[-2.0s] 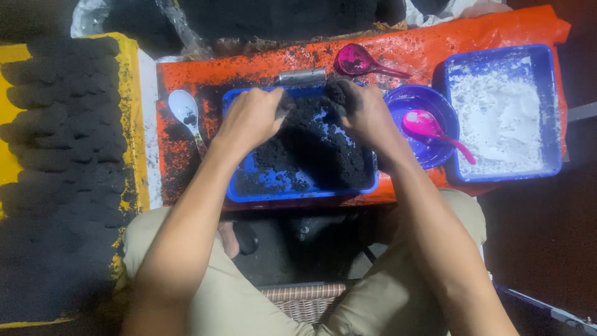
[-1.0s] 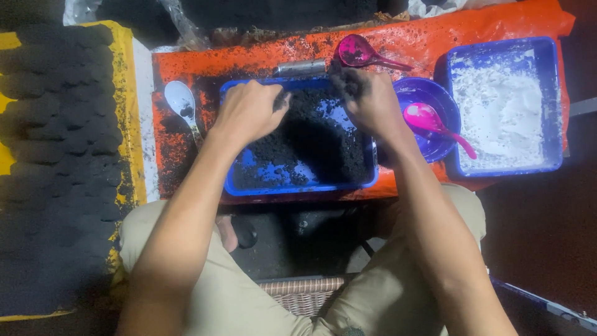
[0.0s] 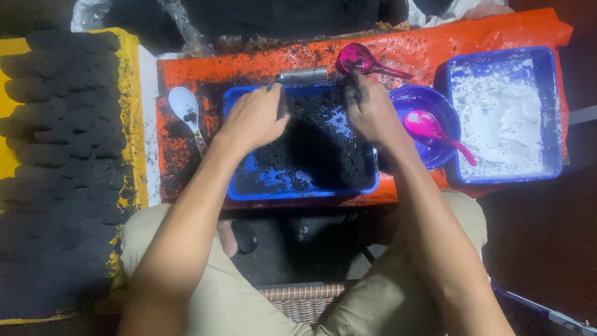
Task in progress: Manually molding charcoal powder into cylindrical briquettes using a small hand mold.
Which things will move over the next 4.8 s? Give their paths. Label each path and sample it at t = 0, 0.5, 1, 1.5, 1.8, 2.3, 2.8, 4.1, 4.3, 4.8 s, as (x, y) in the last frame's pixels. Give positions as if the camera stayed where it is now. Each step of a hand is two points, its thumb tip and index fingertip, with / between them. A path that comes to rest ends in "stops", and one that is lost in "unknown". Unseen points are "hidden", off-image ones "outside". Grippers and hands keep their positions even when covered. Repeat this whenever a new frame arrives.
left hand: (286, 115)/(279, 103) (284, 118)/(278, 116) (275, 121)/(276, 115) (298, 116)/(281, 121) (291, 190)/(278, 129) (298, 159)/(294, 126) (288, 155)/(289, 135) (294, 190)/(264, 131) (294, 190)/(269, 133) (306, 169)/(299, 126)
right hand: (345, 94)/(341, 89) (350, 106)/(350, 101) (296, 161)/(301, 106) (319, 152)/(311, 128) (332, 195)/(332, 140) (321, 171)/(315, 126) (320, 153)/(312, 133) (345, 198)/(340, 134) (332, 194)/(327, 131) (308, 176)/(306, 129)

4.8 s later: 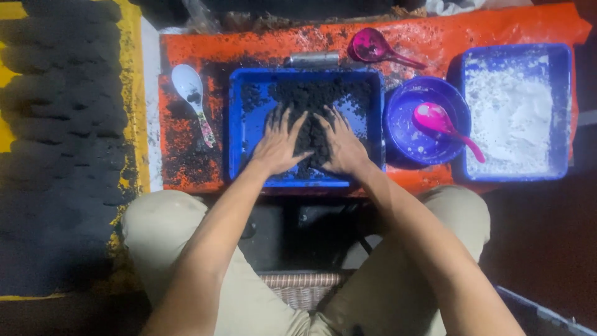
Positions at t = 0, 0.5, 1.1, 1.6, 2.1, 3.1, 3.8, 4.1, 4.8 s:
black charcoal powder mixture: (312, 118) (310, 115) (320, 116) (324, 111) (324, 113) (319, 127) (322, 123) (315, 123) (309, 123)
left hand: (312, 156)/(307, 111) (301, 145)/(306, 121) (297, 126)/(304, 100) (299, 113)/(305, 102) (292, 108)/(304, 88) (285, 120)/(287, 106) (285, 120)/(282, 111) (283, 121)/(278, 113) (281, 118)/(265, 107)
right hand: (313, 164)/(313, 114) (322, 157)/(313, 120) (345, 139)/(338, 93) (343, 115)/(343, 90) (349, 118)/(347, 83) (255, 191)/(250, 182) (291, 190)/(293, 180) (304, 157)/(304, 148) (349, 118)/(339, 89)

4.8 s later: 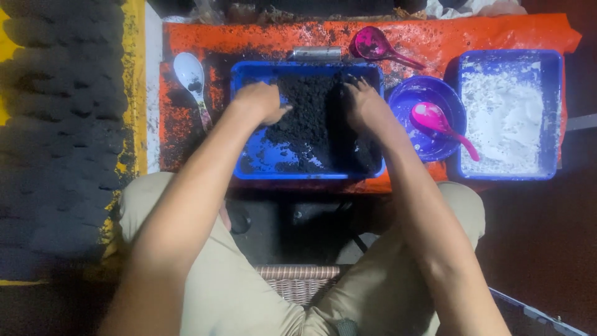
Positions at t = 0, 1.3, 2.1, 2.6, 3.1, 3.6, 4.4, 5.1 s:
left hand: (287, 110)/(270, 99) (302, 161)/(281, 166) (292, 144)/(285, 143) (310, 180)/(313, 124) (302, 144)/(312, 119) (299, 179)/(317, 120) (314, 176)/(323, 120) (317, 132)/(314, 122)
right hand: (353, 112)/(344, 84) (347, 170)/(358, 167) (347, 148)/(357, 130) (321, 179)/(325, 112) (332, 142)/(324, 120) (358, 169)/(339, 116) (330, 179)/(326, 109) (331, 136)/(332, 111)

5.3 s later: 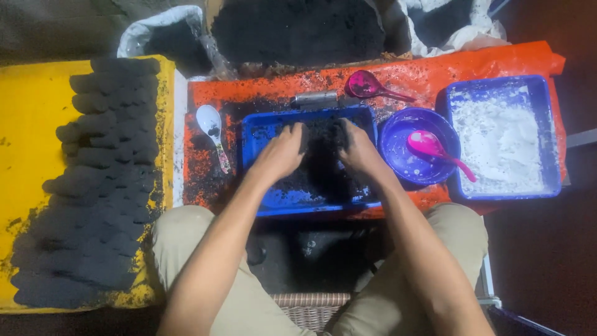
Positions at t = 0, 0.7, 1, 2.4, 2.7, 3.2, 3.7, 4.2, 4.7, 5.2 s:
left hand: (301, 157)/(299, 129) (309, 140)/(304, 117) (300, 138)/(302, 124) (301, 119)/(288, 141) (291, 135)/(297, 115) (296, 122)/(287, 136) (289, 134)/(291, 113) (298, 121)/(294, 141) (301, 129)/(301, 130) (297, 134)/(294, 115)
right hand: (334, 142)/(331, 124) (341, 130)/(338, 112) (347, 128)/(343, 121) (352, 128)/(347, 117) (342, 133)/(337, 117) (315, 172)/(305, 152) (326, 137)/(321, 121) (348, 121)/(341, 126) (343, 132)/(342, 124) (334, 129)/(334, 111)

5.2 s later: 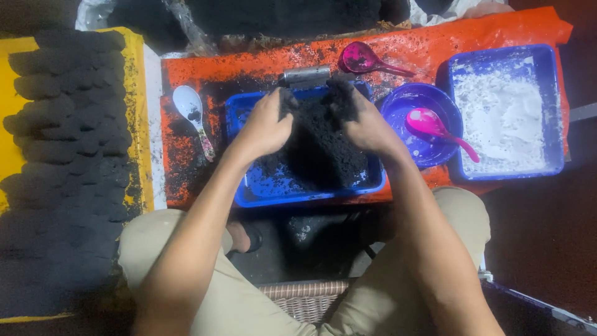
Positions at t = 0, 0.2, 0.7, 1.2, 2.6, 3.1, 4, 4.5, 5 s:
black charcoal powder mixture: (315, 133) (316, 131) (316, 138) (315, 142) (315, 146) (316, 147) (319, 136) (316, 142) (315, 143)
left hand: (288, 117)/(283, 94) (288, 118)/(294, 113) (295, 111)/(293, 121) (295, 136)/(285, 125) (280, 139)/(281, 111) (295, 120)/(290, 101) (296, 129)/(302, 108) (299, 117)/(297, 120) (301, 125)/(295, 118)
right hand: (331, 109)/(330, 88) (339, 115)/(332, 107) (334, 109)/(330, 100) (334, 137)/(338, 120) (347, 125)/(342, 100) (341, 113)/(337, 105) (342, 117)/(339, 100) (344, 101)/(345, 105) (336, 113)/(333, 108)

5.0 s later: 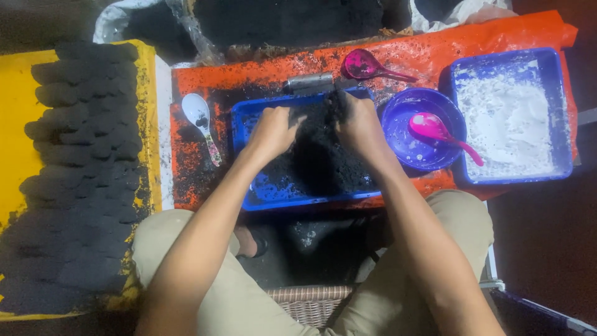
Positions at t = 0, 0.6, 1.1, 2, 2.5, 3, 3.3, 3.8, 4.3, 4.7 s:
black charcoal powder mixture: (315, 146) (317, 144) (314, 148) (315, 147) (316, 148) (303, 145) (303, 142) (305, 156) (314, 149) (317, 150)
left hand: (301, 128)/(296, 122) (296, 126)/(304, 115) (296, 122)/(292, 134) (295, 119)/(292, 125) (294, 135)/(297, 132) (304, 136)/(294, 113) (304, 155)/(288, 111) (298, 157)/(296, 141) (311, 146)/(304, 128) (291, 152)/(294, 124)
right hand: (335, 116)/(332, 112) (335, 113)/(334, 110) (332, 111)/(329, 109) (330, 118)/(332, 112) (341, 116)/(342, 109) (293, 167)/(299, 119) (301, 170)/(318, 108) (309, 177)/(302, 140) (322, 155)/(324, 119) (321, 129)/(328, 112)

